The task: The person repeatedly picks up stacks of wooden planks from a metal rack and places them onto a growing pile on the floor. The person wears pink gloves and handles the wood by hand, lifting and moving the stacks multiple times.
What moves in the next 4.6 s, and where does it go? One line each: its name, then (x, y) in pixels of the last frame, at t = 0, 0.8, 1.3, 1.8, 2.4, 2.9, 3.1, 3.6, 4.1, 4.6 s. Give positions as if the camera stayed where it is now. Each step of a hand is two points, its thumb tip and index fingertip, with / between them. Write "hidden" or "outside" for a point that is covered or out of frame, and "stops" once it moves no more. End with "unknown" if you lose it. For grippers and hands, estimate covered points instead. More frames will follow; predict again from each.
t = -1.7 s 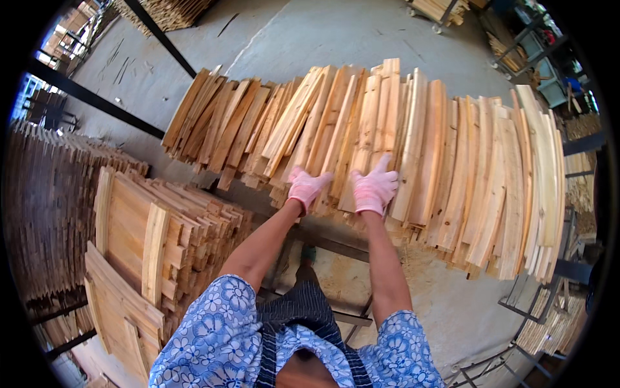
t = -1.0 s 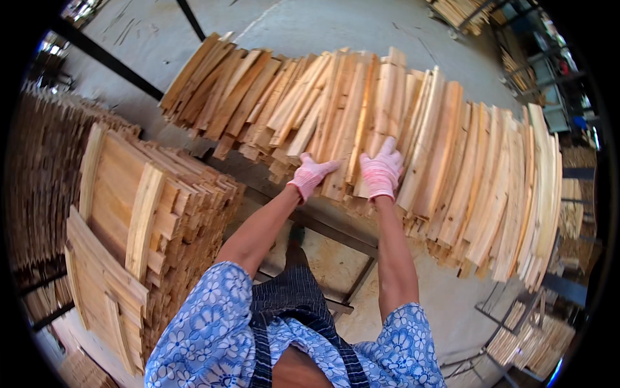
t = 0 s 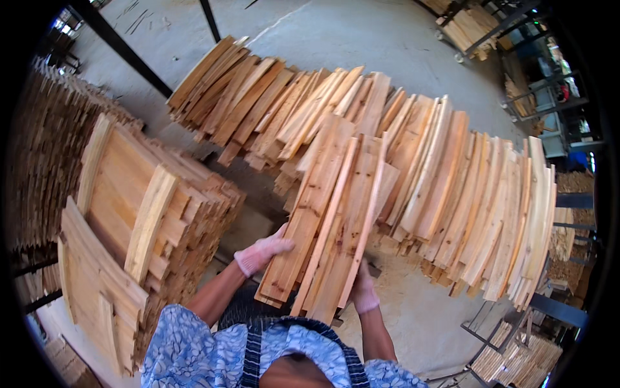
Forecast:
bundle of wooden planks: (334, 218) (158, 223) (86, 308) (98, 311) (100, 309) (101, 309) (103, 308) (100, 308) (102, 306) (94, 305)
left hand: (296, 236)/(301, 220) (152, 285)/(150, 245) (94, 322)/(90, 317) (105, 330)/(96, 326) (104, 329)/(95, 326) (104, 327)/(94, 326) (99, 330)/(97, 328) (93, 315)/(92, 312) (98, 305)/(83, 300) (94, 298)/(84, 297)
right hand: (366, 247)/(348, 241) (205, 239)/(203, 219) (80, 312)/(80, 294) (99, 251)/(91, 216) (131, 210)/(117, 172) (119, 241)/(104, 214) (114, 192)/(108, 167) (88, 248)/(84, 229) (79, 281)/(76, 249) (125, 173)/(119, 140)

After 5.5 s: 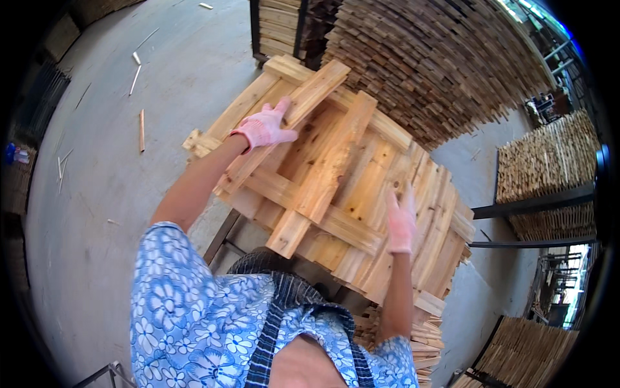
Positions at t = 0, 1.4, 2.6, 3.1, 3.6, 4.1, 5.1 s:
bundle of wooden planks: (315, 160) (426, 260) (429, 252) (427, 246) stops
small bundle of wooden planks: hidden hidden (444, 370) (430, 363) (429, 359) (430, 366) (478, 351)
left hand: (291, 134)/(282, 99) (440, 285)/(442, 252) (407, 324)/(425, 308) (389, 358)/(408, 346) (405, 353)/(405, 335) (408, 367)/(402, 350) (435, 338)/(450, 290)
right hand: (387, 197)/(400, 187) (451, 258)/(461, 251) (457, 258)/(461, 251) (408, 355)/(413, 362) (410, 355)/(408, 363) (411, 366)/(402, 363) (438, 339)/(441, 325)

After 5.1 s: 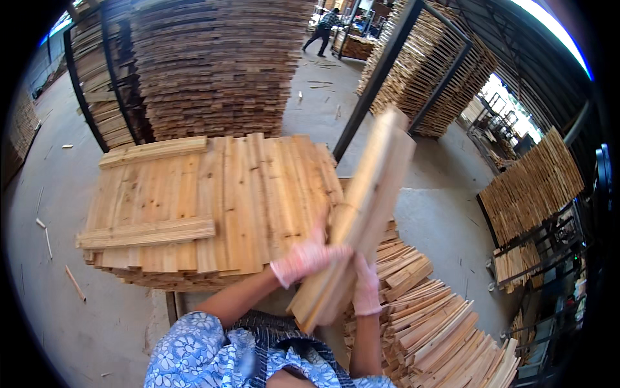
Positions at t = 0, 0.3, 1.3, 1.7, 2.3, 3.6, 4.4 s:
small bundle of wooden planks: (354, 218) (198, 185) (166, 200) (172, 201) (157, 203) (158, 200) (116, 190)
flat wooden plank: hidden hidden hidden hidden hidden (272, 188) (257, 170)
left hand: (344, 258)/(320, 210) (212, 197)/(191, 173) (135, 201)/(118, 187) (133, 204)/(117, 189) (116, 211)/(101, 193) (126, 189)/(112, 181) (119, 204)/(108, 180)
right hand: (361, 257)/(360, 245) (232, 210)/(227, 197) (180, 182)/(195, 160) (222, 191)/(239, 167) (328, 216)/(340, 196) (267, 209)/(268, 179) (255, 179)/(248, 156)

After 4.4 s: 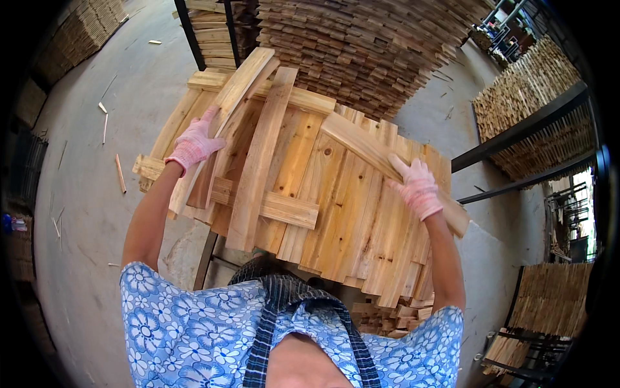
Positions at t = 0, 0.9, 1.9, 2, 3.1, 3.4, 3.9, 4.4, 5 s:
small bundle of wooden planks: (228, 131) (233, 136) (210, 120) stops
flat wooden plank: (392, 170) (384, 147) (388, 134) stops
pair of wooden planks: hidden (280, 132) (328, 323) (334, 326) (307, 274) (330, 243) (379, 240) (396, 245) (410, 255)
left hand: (223, 144)/(215, 109) (240, 153)/(230, 118) (270, 288)/(274, 276) (281, 289)/(286, 279) (334, 277)/(351, 260) (362, 287)/(362, 271) (314, 233)/(337, 213) (307, 222)/(339, 195) (333, 215)/(365, 201)
right hand: (391, 183)/(393, 156) (372, 155)/(370, 134) (438, 197)/(450, 177) (436, 202)/(448, 184) (371, 281)/(370, 248) (380, 267)/(375, 234) (367, 253)/(366, 225) (404, 236)/(430, 233) (422, 258)/(431, 256)

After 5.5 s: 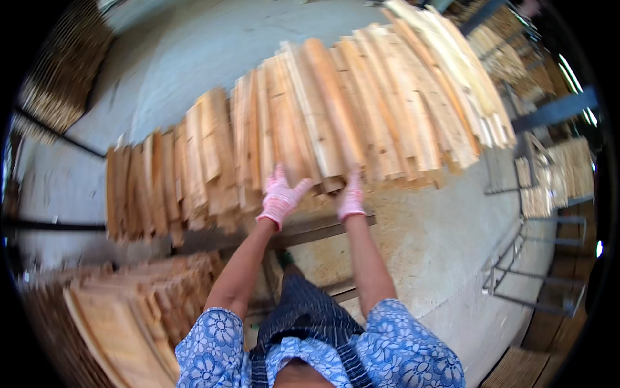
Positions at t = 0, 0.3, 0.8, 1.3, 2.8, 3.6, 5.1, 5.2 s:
bundle of pale and reddish planks: (300, 121) (296, 108) (287, 202) (243, 212) (149, 350) (154, 370) (133, 273) (130, 285)
left hand: (308, 184)/(276, 167) (312, 162)/(277, 153) (286, 229)/(291, 227) (262, 235)/(254, 221) (173, 385)/(179, 385) outside (143, 336)/(138, 336) (135, 330)/(133, 333)
right hand: (354, 167)/(342, 174) (328, 164)/(330, 171) (314, 222)/(308, 210) (282, 211)/(272, 206) (153, 362)/(128, 350) (140, 383)/(120, 364) (107, 282)/(90, 255) (108, 276)/(93, 253)

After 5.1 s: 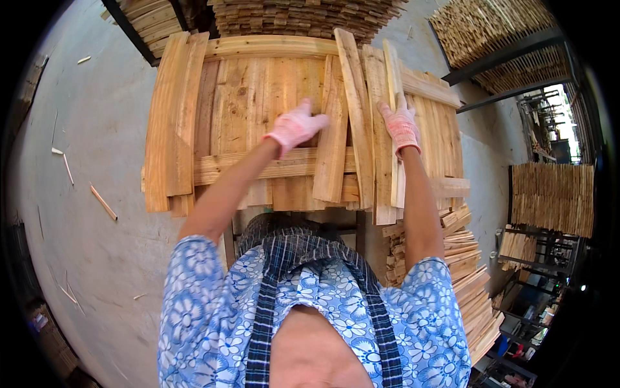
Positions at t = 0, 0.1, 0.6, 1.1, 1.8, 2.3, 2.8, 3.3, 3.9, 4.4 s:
bundle of pale and reddish planks: (363, 126) (360, 121) (339, 108) (321, 95) (253, 112) (226, 124) (216, 125) (372, 167) hidden hidden
bundle of pale cream planks: (459, 377) (459, 377) (459, 377) (459, 377) (459, 377) (459, 377) (459, 377) (459, 377) (475, 344) (483, 346)
pair of wooden planks: (412, 188) (412, 188) (412, 188) (412, 188) (412, 188) (412, 188) (412, 188) (494, 239) (501, 262) (501, 262)
left hand: (320, 118)/(305, 98) (331, 113)/(312, 94) (321, 83)/(297, 64) (285, 69)/(269, 53) (172, 97)/(160, 97) (167, 88)/(159, 87) (168, 85)/(160, 87) (415, 207)/(417, 191) (472, 337)/(471, 333) (483, 345)/(480, 332)
right hand: (378, 102)/(401, 92) (379, 103)/(397, 93) (343, 117)/(364, 96) (355, 92)/(364, 76) (253, 88)/(279, 68) (341, 93)/(361, 67) (269, 99)/(270, 92) (449, 223)/(458, 212) (468, 364)/(467, 367) (475, 356)/(466, 361)

